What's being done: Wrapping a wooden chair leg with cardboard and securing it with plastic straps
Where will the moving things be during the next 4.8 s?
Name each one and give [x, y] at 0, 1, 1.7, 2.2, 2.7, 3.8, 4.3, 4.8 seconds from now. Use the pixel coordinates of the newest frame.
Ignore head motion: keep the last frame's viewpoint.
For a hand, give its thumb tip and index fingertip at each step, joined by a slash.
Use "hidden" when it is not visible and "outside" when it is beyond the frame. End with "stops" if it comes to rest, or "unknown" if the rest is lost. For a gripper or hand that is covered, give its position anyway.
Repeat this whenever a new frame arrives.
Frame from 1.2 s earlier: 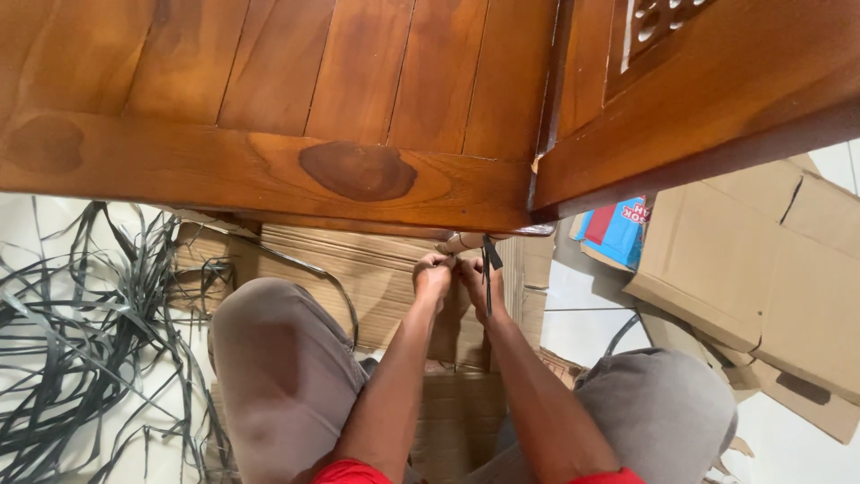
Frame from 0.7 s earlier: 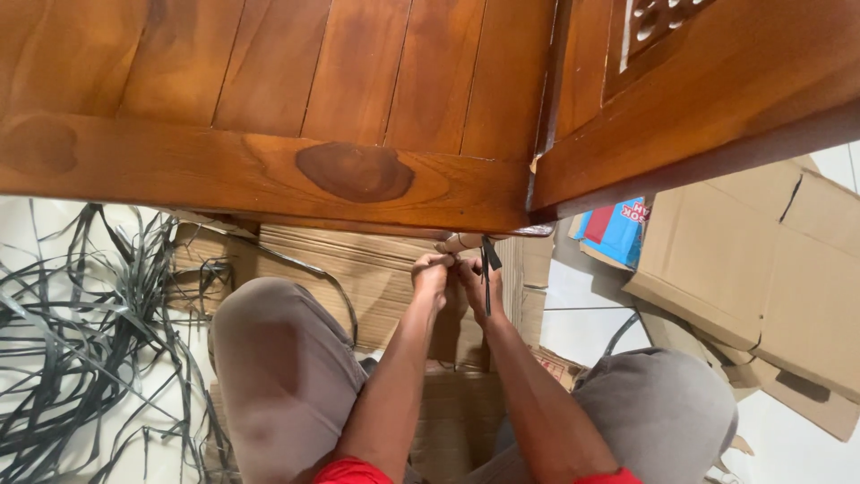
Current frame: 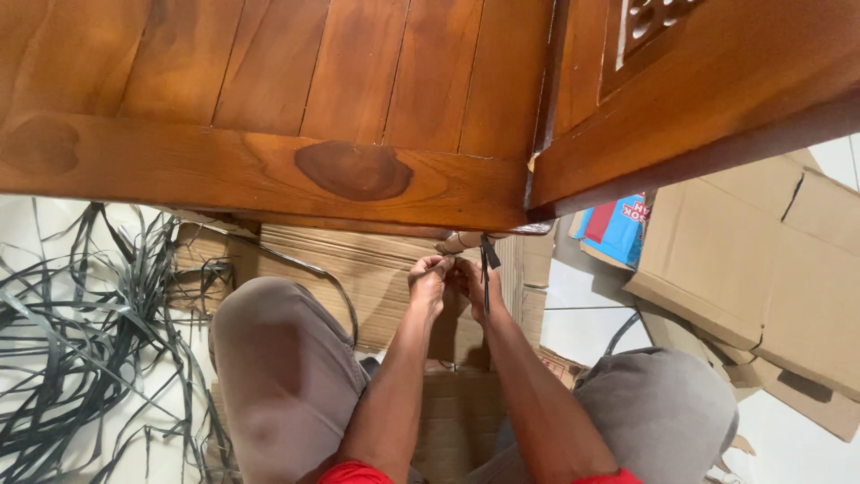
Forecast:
folded cardboard strip: [512, 289] [512, 289] [512, 289] [512, 289] [512, 289] [518, 304] [455, 386] [432, 378]
short black plastic strap: [451, 262] [451, 258] [448, 260] [446, 258] [449, 255] [436, 253] stops
left hand: [454, 259]/[443, 257] [442, 250]/[432, 252] [452, 260]/[453, 258] [449, 256]/[447, 253] [454, 260]/[455, 256] [444, 294]/[442, 287] [458, 310]/[447, 297] [458, 321]/[433, 292]
right hand: [457, 259]/[461, 272] [464, 259]/[464, 273] [455, 260]/[456, 279] [458, 271]/[453, 273] [460, 273]/[459, 276] [485, 308]/[487, 301] [458, 332]/[474, 317] [425, 366]/[426, 359]

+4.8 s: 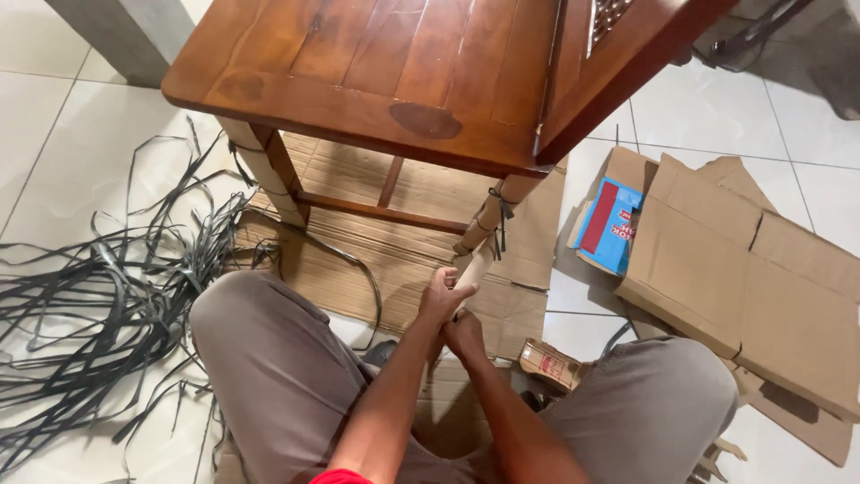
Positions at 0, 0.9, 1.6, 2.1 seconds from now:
folded cardboard strip: [461, 292] [359, 285] [366, 275] [383, 226]
left hand: [476, 288]/[456, 271] [388, 266]/[376, 278] [376, 254]/[363, 266] [351, 204]/[334, 190]
right hand: [447, 326]/[447, 326] [404, 320]/[400, 306] [423, 312]/[421, 312] [438, 253]/[434, 251]

